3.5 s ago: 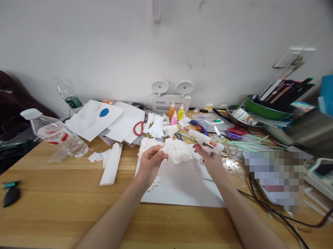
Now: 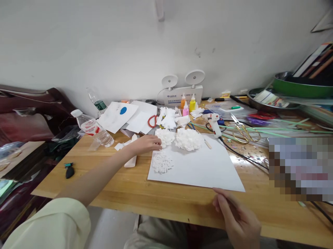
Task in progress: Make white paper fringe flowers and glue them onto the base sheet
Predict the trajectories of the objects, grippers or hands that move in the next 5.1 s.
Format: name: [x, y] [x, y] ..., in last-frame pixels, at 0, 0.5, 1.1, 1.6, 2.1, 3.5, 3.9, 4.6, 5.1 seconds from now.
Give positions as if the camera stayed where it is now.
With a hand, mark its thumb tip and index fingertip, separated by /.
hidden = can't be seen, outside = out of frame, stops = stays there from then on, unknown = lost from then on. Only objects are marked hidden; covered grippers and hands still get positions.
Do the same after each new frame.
right hand: [219, 199]/[214, 191] [217, 196]/[212, 189] [219, 196]/[214, 189] [219, 196]/[214, 189] [219, 197]/[214, 189] [217, 198]/[213, 191] [217, 199]/[213, 191] [218, 199]/[214, 191] [175, 157]/[170, 155]

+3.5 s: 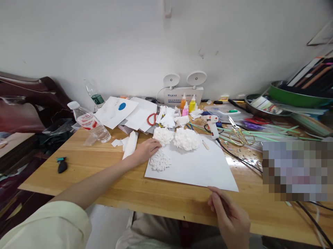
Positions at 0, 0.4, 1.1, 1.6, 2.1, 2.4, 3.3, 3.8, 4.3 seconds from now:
left hand: [160, 148]/[162, 148] [159, 147]/[163, 146] [156, 147]/[158, 146] [159, 149]/[160, 147] [156, 149]/[158, 147] [155, 150]/[158, 148] [158, 148]/[159, 147] [154, 145]/[157, 144] [155, 123]/[159, 120]
right hand: [213, 197]/[209, 190] [214, 197]/[210, 190] [214, 198]/[210, 190] [174, 156]/[169, 154] [162, 147]/[160, 146] [162, 148]/[160, 148] [170, 143]/[169, 143] [175, 140]/[173, 141] [179, 137]/[177, 138]

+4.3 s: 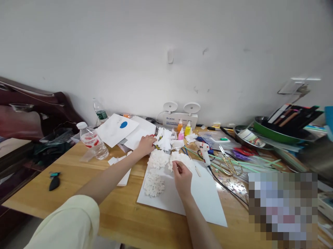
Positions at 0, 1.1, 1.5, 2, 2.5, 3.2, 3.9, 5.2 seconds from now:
white fringed paper strip: hidden [175, 167] [178, 162] [184, 162] [177, 169] stops
left hand: [154, 146]/[158, 143] [172, 159]/[173, 158] [138, 139]/[146, 143] [185, 163]/[185, 165] [178, 169]/[179, 173] [175, 170]/[177, 172] [176, 170]/[179, 172] [176, 168]/[180, 172]
right hand: [174, 163]/[173, 164] [182, 161]/[182, 163] [185, 159]/[185, 161] [188, 163]/[187, 163] [181, 169]/[181, 170] [179, 172]/[179, 173] [180, 173]/[178, 173] [178, 172]/[180, 169]

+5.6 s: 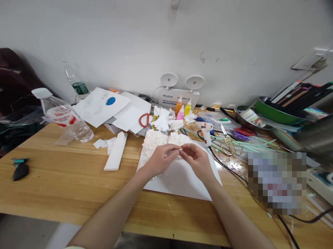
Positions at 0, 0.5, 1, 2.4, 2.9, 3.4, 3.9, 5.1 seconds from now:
left hand: [178, 151]/[183, 151] [179, 156]/[181, 144] [180, 155]/[181, 146] [175, 152]/[180, 152] [177, 154]/[183, 150] [177, 153]/[180, 152] [175, 153]/[176, 155] [176, 153]/[184, 152]

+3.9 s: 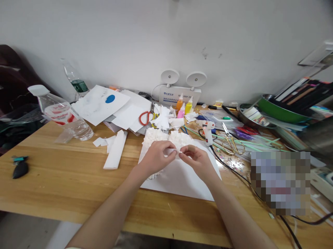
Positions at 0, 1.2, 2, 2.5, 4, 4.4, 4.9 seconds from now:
left hand: [175, 152]/[176, 154] [176, 152]/[184, 151] [176, 153]/[183, 146] [176, 152]/[180, 153] [175, 153]/[182, 149] [175, 155]/[180, 151] [176, 156]/[181, 148]

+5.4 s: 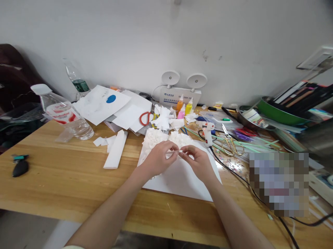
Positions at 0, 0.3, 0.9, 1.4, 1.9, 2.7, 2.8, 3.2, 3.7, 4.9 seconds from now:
left hand: [176, 152]/[179, 154] [175, 151]/[178, 152] [175, 153]/[179, 152] [175, 152]/[179, 152] [176, 152]/[181, 151] [178, 151]/[182, 143] [178, 150]/[182, 144] [176, 150]/[179, 151] [176, 151]/[178, 153] [177, 151]/[182, 152]

